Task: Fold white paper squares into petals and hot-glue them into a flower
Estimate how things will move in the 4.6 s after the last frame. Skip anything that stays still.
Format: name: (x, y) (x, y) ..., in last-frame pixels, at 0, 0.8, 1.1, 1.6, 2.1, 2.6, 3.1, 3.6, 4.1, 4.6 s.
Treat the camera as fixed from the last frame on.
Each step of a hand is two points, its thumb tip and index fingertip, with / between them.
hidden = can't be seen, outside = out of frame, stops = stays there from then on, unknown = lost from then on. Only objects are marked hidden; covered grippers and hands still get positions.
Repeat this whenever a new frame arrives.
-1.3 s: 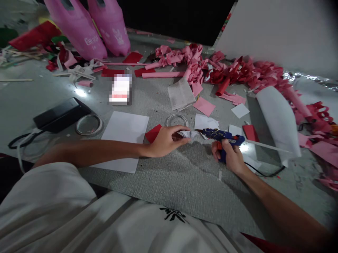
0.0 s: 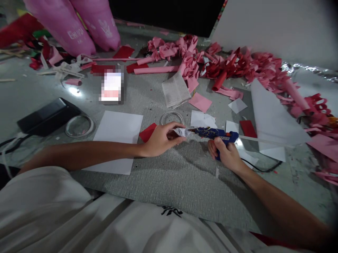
blue hot glue gun: (215, 135) (213, 136) (218, 134) (216, 136) (216, 139) (216, 139) (214, 142) (211, 144) (211, 148) (211, 148)
right hand: (215, 138)/(216, 152) (217, 141)/(204, 146) (227, 132)/(213, 146) (222, 135)/(217, 153) (215, 140)/(216, 157) (213, 141)/(215, 157) (209, 145)/(212, 159) (208, 150)/(209, 156) (205, 154)/(207, 153) (208, 156)/(209, 157)

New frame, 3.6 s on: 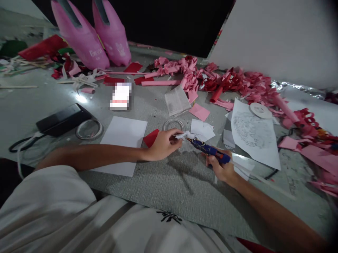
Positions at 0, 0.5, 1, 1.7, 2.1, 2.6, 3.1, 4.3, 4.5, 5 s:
blue hot glue gun: (210, 150) (210, 154) (210, 153) (210, 155) (210, 155) (205, 160) stops
right hand: (207, 155)/(208, 162) (204, 159)/(206, 159) (207, 160)/(208, 162) (204, 159)/(214, 164) (203, 158)/(213, 164) (199, 163)/(206, 164) (199, 164)/(204, 162) (199, 160)/(203, 160) stops

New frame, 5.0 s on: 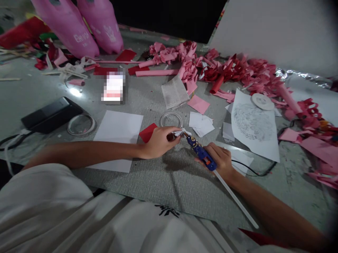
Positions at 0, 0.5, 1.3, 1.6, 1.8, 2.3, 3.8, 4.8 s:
blue hot glue gun: (202, 153) (203, 155) (200, 155) (205, 156) (210, 154) (211, 153) stops
right hand: (196, 155)/(201, 154) (197, 156)/(202, 155) (197, 155)/(201, 155) (198, 158)/(202, 155) (205, 161)/(203, 154) (205, 161)/(204, 154) (207, 159)/(208, 156) (205, 157)/(208, 156)

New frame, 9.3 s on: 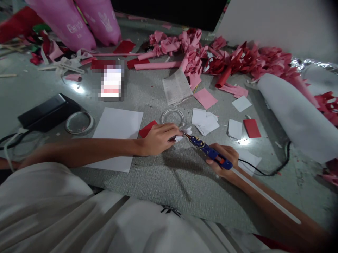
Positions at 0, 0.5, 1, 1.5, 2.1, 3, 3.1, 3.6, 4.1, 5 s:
blue hot glue gun: (211, 152) (215, 152) (216, 155) (212, 155) (210, 157) (208, 155) (207, 155) stops
left hand: (176, 136)/(181, 137) (179, 134)/(179, 132) (181, 135)/(177, 135) (181, 135)/(178, 135) stops

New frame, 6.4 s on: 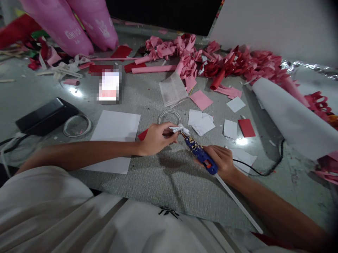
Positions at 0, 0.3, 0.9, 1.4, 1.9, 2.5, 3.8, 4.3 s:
blue hot glue gun: (202, 155) (203, 154) (203, 155) (204, 154) (208, 155) (204, 156) (210, 156) (209, 149)
right hand: (196, 157)/(198, 153) (196, 157)/(200, 151) (197, 157)/(200, 153) (196, 159)/(200, 152) (200, 156)/(204, 152) (197, 158)/(200, 153) (199, 160)/(204, 149) (200, 152)/(204, 144)

